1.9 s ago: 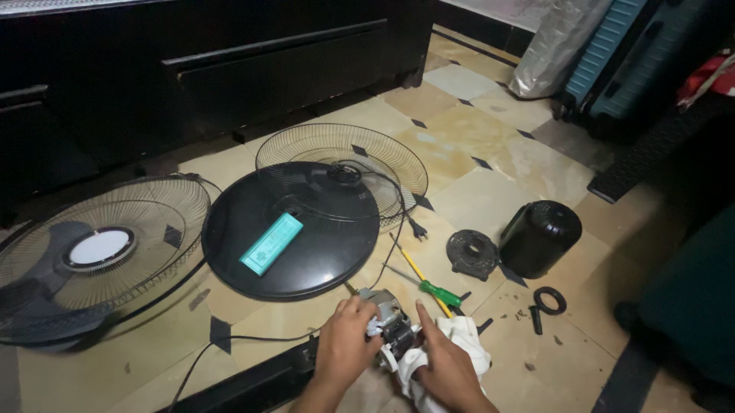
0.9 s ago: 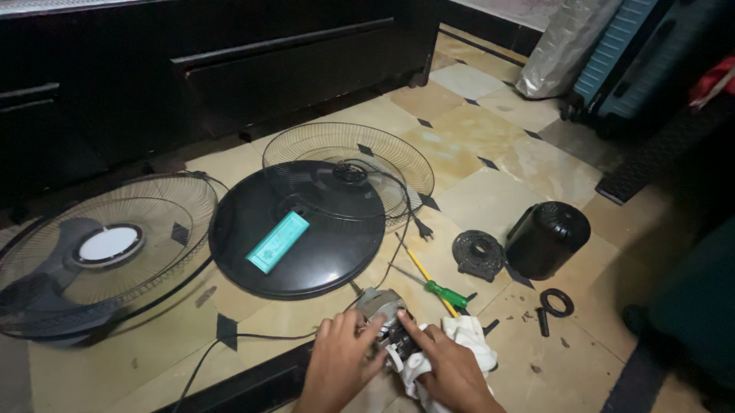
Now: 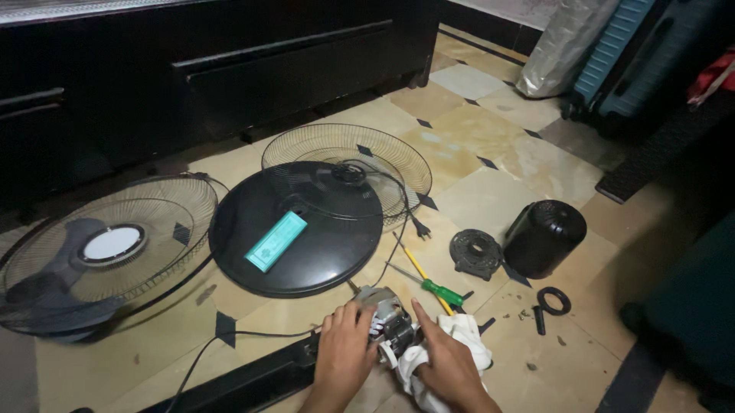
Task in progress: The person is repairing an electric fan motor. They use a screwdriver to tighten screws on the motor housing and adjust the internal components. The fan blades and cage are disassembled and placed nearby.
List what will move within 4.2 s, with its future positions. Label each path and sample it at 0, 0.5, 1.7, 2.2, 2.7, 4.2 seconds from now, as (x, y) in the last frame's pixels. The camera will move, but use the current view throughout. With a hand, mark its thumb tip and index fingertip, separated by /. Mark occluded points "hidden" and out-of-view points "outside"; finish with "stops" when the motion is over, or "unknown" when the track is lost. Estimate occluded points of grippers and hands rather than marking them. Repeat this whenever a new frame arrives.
white cloth: (457, 348) (462, 349) (406, 354) (402, 362) (437, 389) (437, 389)
short green-handled screwdriver: (431, 287) (431, 287) (431, 287) (431, 287) (429, 287) (391, 370)
left hand: (377, 346)/(374, 307) (380, 343)/(381, 314) (377, 319)/(375, 313) stops
right hand: (427, 365)/(417, 296) (428, 369)/(416, 298) (430, 341)/(434, 321) (378, 372)/(377, 353) (441, 293)/(453, 278) (411, 402)/(410, 370)

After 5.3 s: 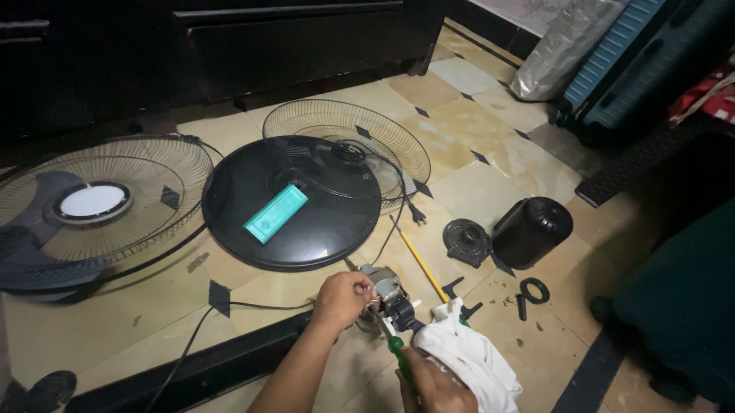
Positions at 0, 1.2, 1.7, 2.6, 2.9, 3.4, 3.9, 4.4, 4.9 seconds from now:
white cloth: (471, 361) (471, 361) (471, 361) (471, 361) (471, 361) (471, 361) (493, 343) (687, 232) (552, 198)
short green-handled screwdriver: (396, 345) (409, 348) (461, 288) (444, 297) (443, 295) (438, 295) (412, 341) stops
left hand: (373, 295)/(370, 288) (366, 298)/(373, 293) (372, 307)/(371, 300) (383, 316)/(381, 304) (345, 287)/(347, 279) (298, 258)/(303, 259) (380, 314)/(384, 282) (376, 298)/(372, 289) (368, 273)/(367, 265)
right hand: (400, 373)/(403, 344) (421, 375)/(424, 350) (470, 296)/(473, 289) (445, 305)/(451, 301) (444, 305)/(449, 301) (438, 310)/(447, 301) (424, 366)/(462, 308) (590, 274)/(631, 234) (568, 233)/(607, 184)

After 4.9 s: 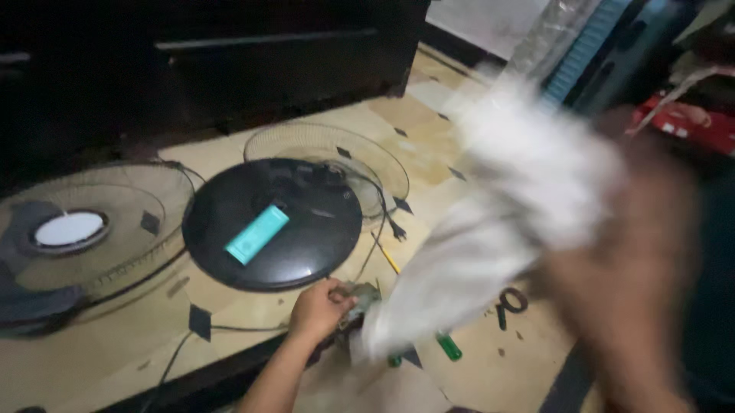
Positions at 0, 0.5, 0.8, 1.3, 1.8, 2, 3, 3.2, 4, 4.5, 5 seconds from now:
fan motor on black stand column: (361, 303) (310, 314) (310, 314) (310, 314) (310, 314) (310, 314) (356, 311) (362, 311) (340, 257) (358, 275) (357, 280)
white cloth: (505, 206) (430, 177) (345, 368) (377, 304) (481, 246) (457, 264) stops
left hand: (349, 287)/(348, 279) (281, 298)/(272, 274) (288, 301)/(264, 250) (285, 299)/(263, 261) (338, 279)/(306, 238) (398, 291)/(388, 256) (280, 367)/(277, 360) (285, 363)/(285, 359) (268, 334)/(257, 309) (255, 311)/(259, 300) (255, 312)/(256, 307)
right hand: (528, 240)/(558, 193) (504, 202)/(499, 215) (371, 308)/(380, 308) (414, 303)/(414, 297) (404, 262)/(438, 220) (383, 285)/(409, 273) (342, 304)/(363, 303) (353, 303)/(374, 293) (342, 287)/(352, 245) (364, 307)/(384, 264) (401, 314)/(410, 309)

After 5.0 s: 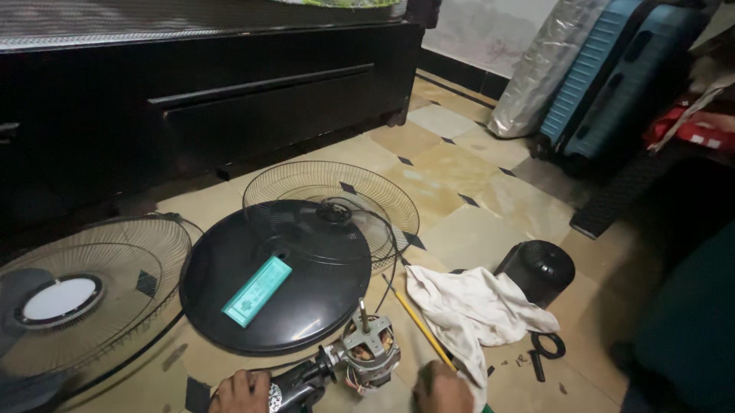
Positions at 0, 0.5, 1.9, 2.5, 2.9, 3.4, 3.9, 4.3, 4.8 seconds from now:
fan motor on black stand column: (367, 350) (368, 356) (374, 348) (370, 350) (362, 350) (370, 369) (373, 365) (374, 363) (367, 363)
white cloth: (473, 312) (477, 309) (378, 158) (345, 216) stops
left hand: (258, 384)/(258, 378) (247, 372)/(262, 362) (252, 358)/(253, 352) (266, 363)/(260, 359) outside/(258, 363) outside/(266, 373) outside/(270, 370) outside/(255, 375) outside/(236, 395)
right hand: (419, 373)/(429, 366) (476, 312)/(486, 300) (418, 175)/(403, 148) (375, 344)/(387, 317) (378, 366)/(407, 335) outside/(395, 397) outside/(398, 391) (365, 398)/(409, 337) outside/(305, 402)

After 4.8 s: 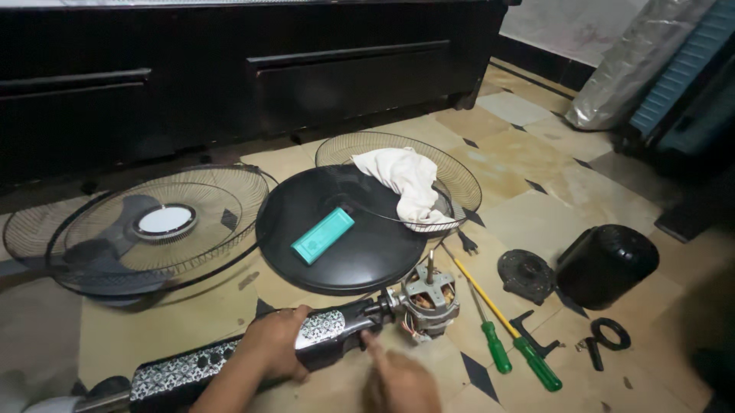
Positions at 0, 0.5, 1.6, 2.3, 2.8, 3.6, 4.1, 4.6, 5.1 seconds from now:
left hand: (303, 382)/(307, 313) (311, 375)/(304, 314) (318, 370)/(316, 318) stops
right hand: (379, 374)/(365, 331) (365, 339)/(365, 346) (376, 356)/(378, 349) (366, 353)/(374, 341) (371, 348)/(379, 347) (376, 335)/(373, 344) (376, 345)/(367, 352) (371, 345)/(367, 355) (377, 340)/(380, 338)

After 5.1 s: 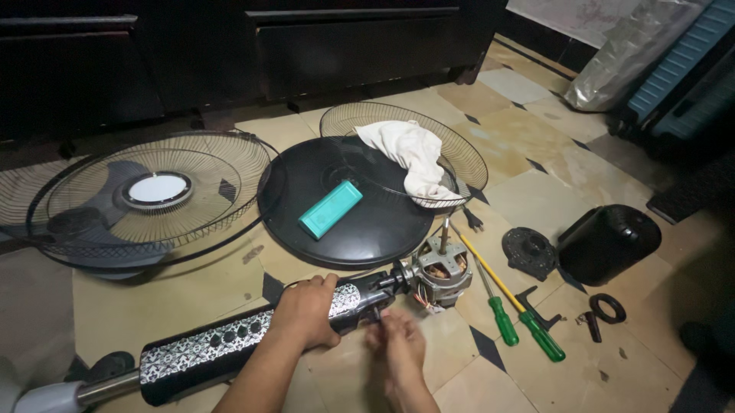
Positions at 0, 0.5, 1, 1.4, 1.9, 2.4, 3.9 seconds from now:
fan motor on black stand column: (439, 274) (439, 271) (440, 274) (439, 277) (440, 273) (438, 276) (446, 288)
right hand: (387, 313)/(388, 311) (360, 339)/(360, 340) (364, 340)/(364, 328) (362, 371)/(356, 348) (394, 352)/(403, 327) (377, 375)/(365, 379) (414, 276)/(409, 279)

